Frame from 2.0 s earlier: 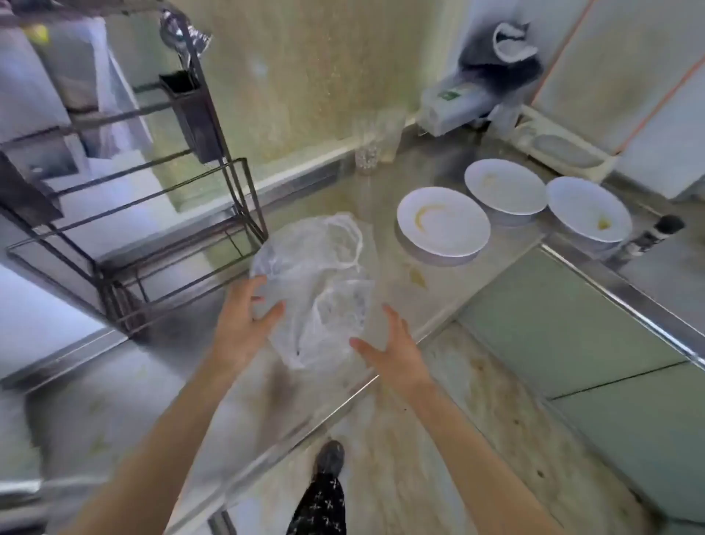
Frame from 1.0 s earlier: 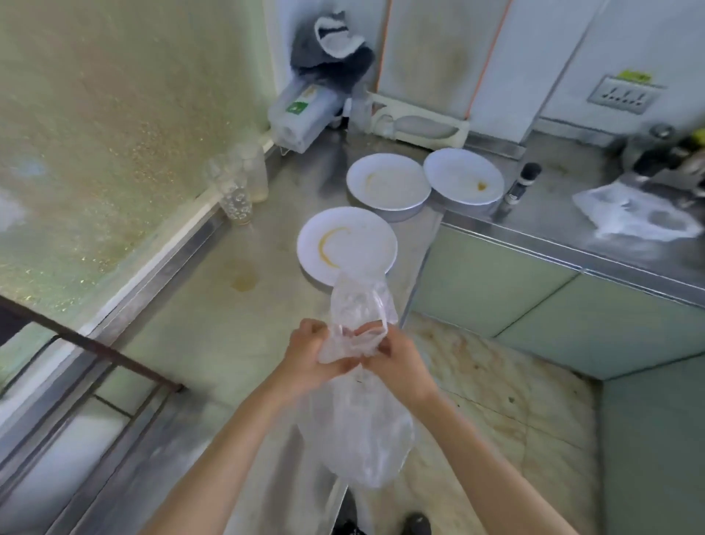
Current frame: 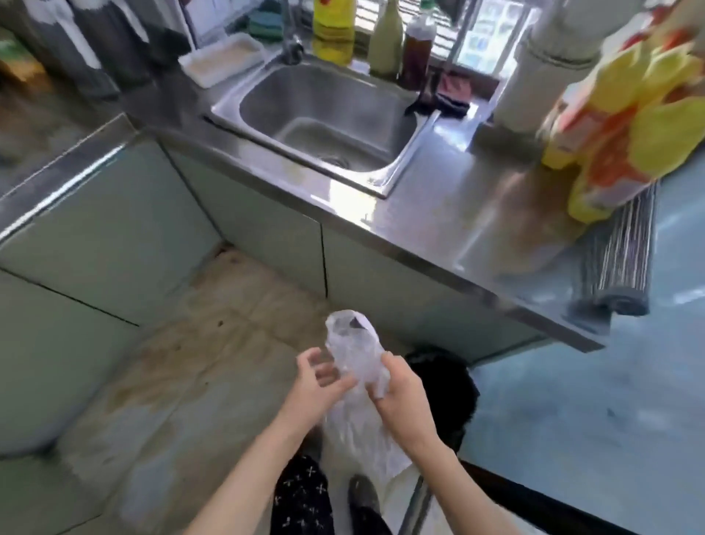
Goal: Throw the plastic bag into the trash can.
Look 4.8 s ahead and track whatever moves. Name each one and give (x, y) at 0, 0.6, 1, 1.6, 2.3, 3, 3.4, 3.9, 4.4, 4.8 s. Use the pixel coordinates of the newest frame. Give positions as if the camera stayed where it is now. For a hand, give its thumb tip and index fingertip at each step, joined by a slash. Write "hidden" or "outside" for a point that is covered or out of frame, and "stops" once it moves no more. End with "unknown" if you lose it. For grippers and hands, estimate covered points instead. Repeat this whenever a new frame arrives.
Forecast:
clear plastic bag: (361, 386) (429, 395) (426, 395) hidden hidden hidden hidden hidden (430, 388) (430, 388)
white plastic bag: outside outside outside outside outside outside outside outside (42, 255) (330, 393)
left hand: (358, 379)/(330, 354) (398, 372)/(402, 372) (386, 370)/(387, 369) (303, 363)/(305, 360) outside outside outside outside (12, 233)/(42, 216) (248, 327)/(258, 325)
right hand: (369, 380)/(372, 378) (444, 388)/(443, 391) (422, 385)/(442, 381) (348, 352)/(349, 340) outside outside outside outside (21, 259)/(72, 254) (320, 402)/(344, 394)

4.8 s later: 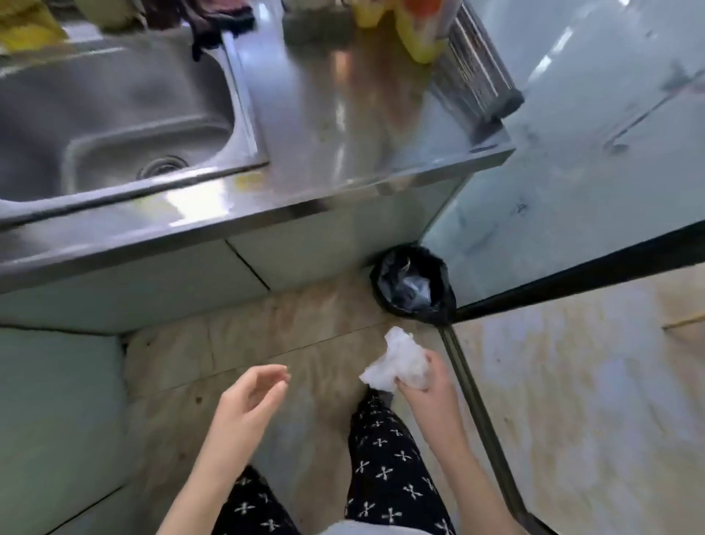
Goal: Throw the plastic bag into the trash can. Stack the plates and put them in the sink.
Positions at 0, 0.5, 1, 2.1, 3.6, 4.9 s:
white plastic bag: (397, 362) (419, 296) (410, 293) (411, 279) stops
left hand: (286, 390)/(294, 379) (383, 273)/(389, 271) (395, 269)/(400, 266) outside outside unknown
right hand: (395, 376)/(405, 351) (426, 291)/(433, 282) (416, 283)/(431, 274) outside outside outside

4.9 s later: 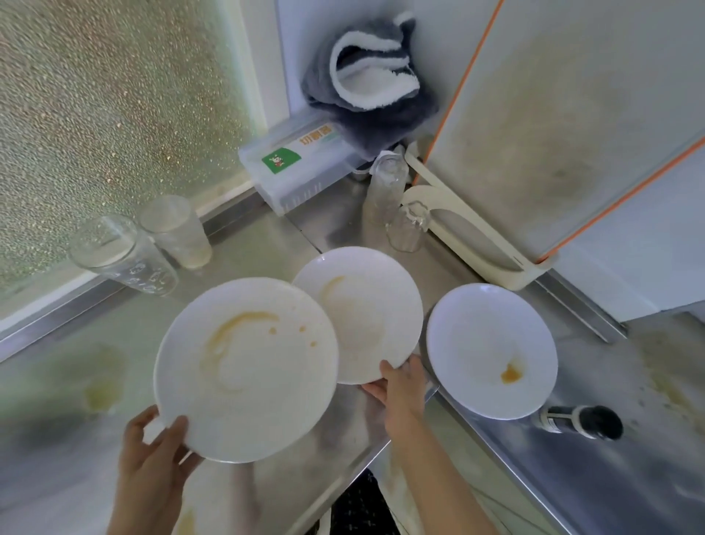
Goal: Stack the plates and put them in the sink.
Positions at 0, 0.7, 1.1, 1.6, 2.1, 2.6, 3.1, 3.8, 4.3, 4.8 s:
white plate with curved sauce streak: (247, 368) (375, 337) (453, 329) (479, 346) (458, 364) outside outside hidden outside outside
white plate with faint smear: (361, 313) (496, 349) (525, 366) hidden hidden hidden hidden hidden hidden hidden
left hand: (185, 418)/(169, 409) (321, 354)/(319, 343) (404, 326)/(404, 313) (447, 324)/(426, 301) (418, 373)/(409, 338) outside/(486, 498) outside unknown
right hand: (379, 365)/(390, 346) (490, 403)/(498, 395) (533, 441)/(523, 436) (519, 406)/(540, 400) (502, 435)/(516, 421) outside outside unknown

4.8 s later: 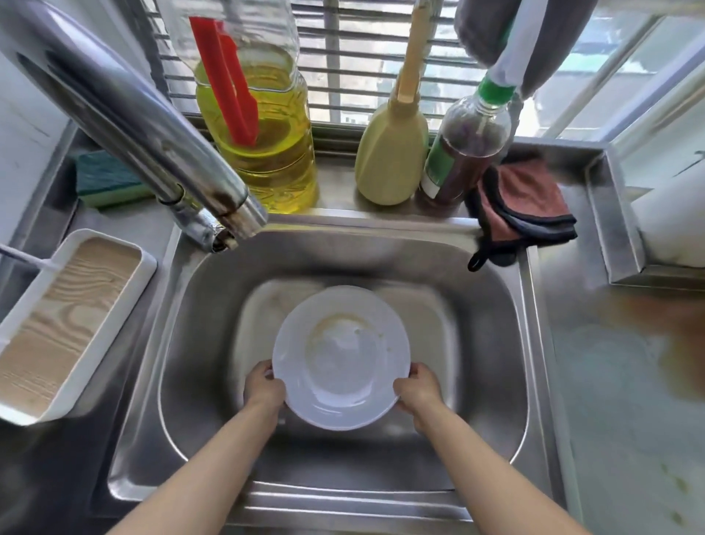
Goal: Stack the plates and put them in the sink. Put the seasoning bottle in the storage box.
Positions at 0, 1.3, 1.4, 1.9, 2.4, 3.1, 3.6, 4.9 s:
white plate with curved sauce streak: (342, 357) (192, 465) (192, 465) hidden hidden hidden hidden hidden
left hand: (284, 378)/(288, 365) outside unknown
right hand: (394, 388)/(392, 374) outside outside outside outside unknown

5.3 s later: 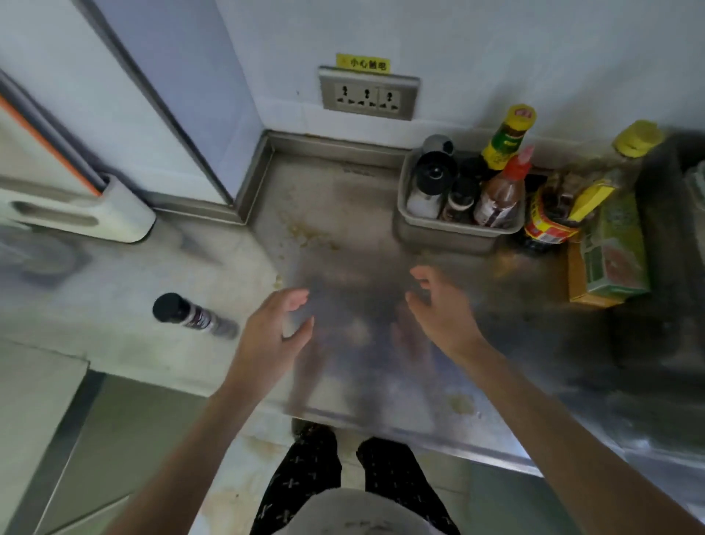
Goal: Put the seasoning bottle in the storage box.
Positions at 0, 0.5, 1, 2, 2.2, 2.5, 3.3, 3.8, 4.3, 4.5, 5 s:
tall spice jar with black cap and dark label: (184, 313) (185, 313) (220, 317) (495, 197) (498, 129) (473, 112) (467, 131) (463, 142) (464, 149) stops
left hand: (312, 319)/(311, 292) (108, 381)/(106, 353) (149, 397)/(149, 366) (401, 329)/(395, 275) (404, 332)/(392, 283) (387, 280)/(368, 252) (467, 179)/(452, 143) (457, 174)/(446, 146) (469, 175)/(453, 138) (451, 176)/(442, 141) (437, 199)/(420, 171)
right hand: (408, 293)/(410, 271) (163, 330)/(172, 289) (195, 324)/(198, 294) (481, 198)/(505, 169) (492, 129)/(518, 107) (470, 114)/(485, 90) (471, 129)/(463, 101) (466, 140)/(467, 119) (474, 126)/(471, 107) (532, 143)/(529, 132) (484, 191)/(513, 179)

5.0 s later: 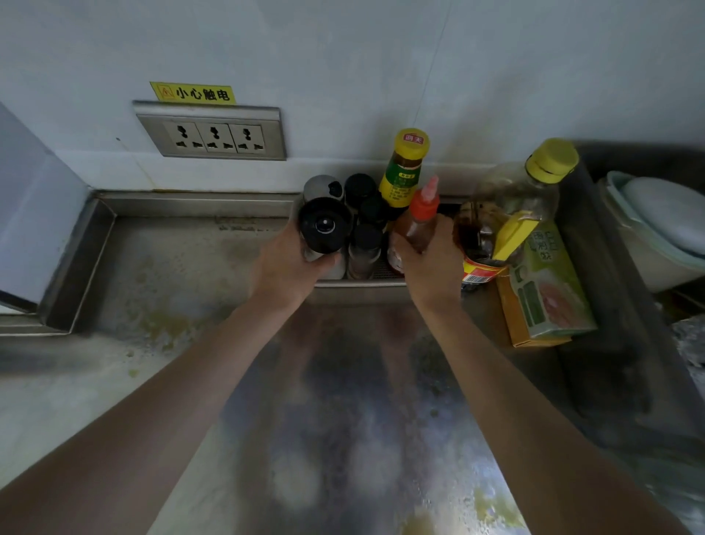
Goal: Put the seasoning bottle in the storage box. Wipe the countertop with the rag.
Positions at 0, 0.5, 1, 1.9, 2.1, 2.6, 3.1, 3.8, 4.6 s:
left hand: (339, 254)/(313, 220) (332, 275)/(293, 231) (321, 286)/(312, 265) (309, 421)/(308, 392) outside/(328, 519) outside unknown
right hand: (394, 236)/(425, 215) (381, 260)/(417, 220) (400, 296)/(410, 277) (414, 419)/(425, 381) outside/(448, 510) unknown

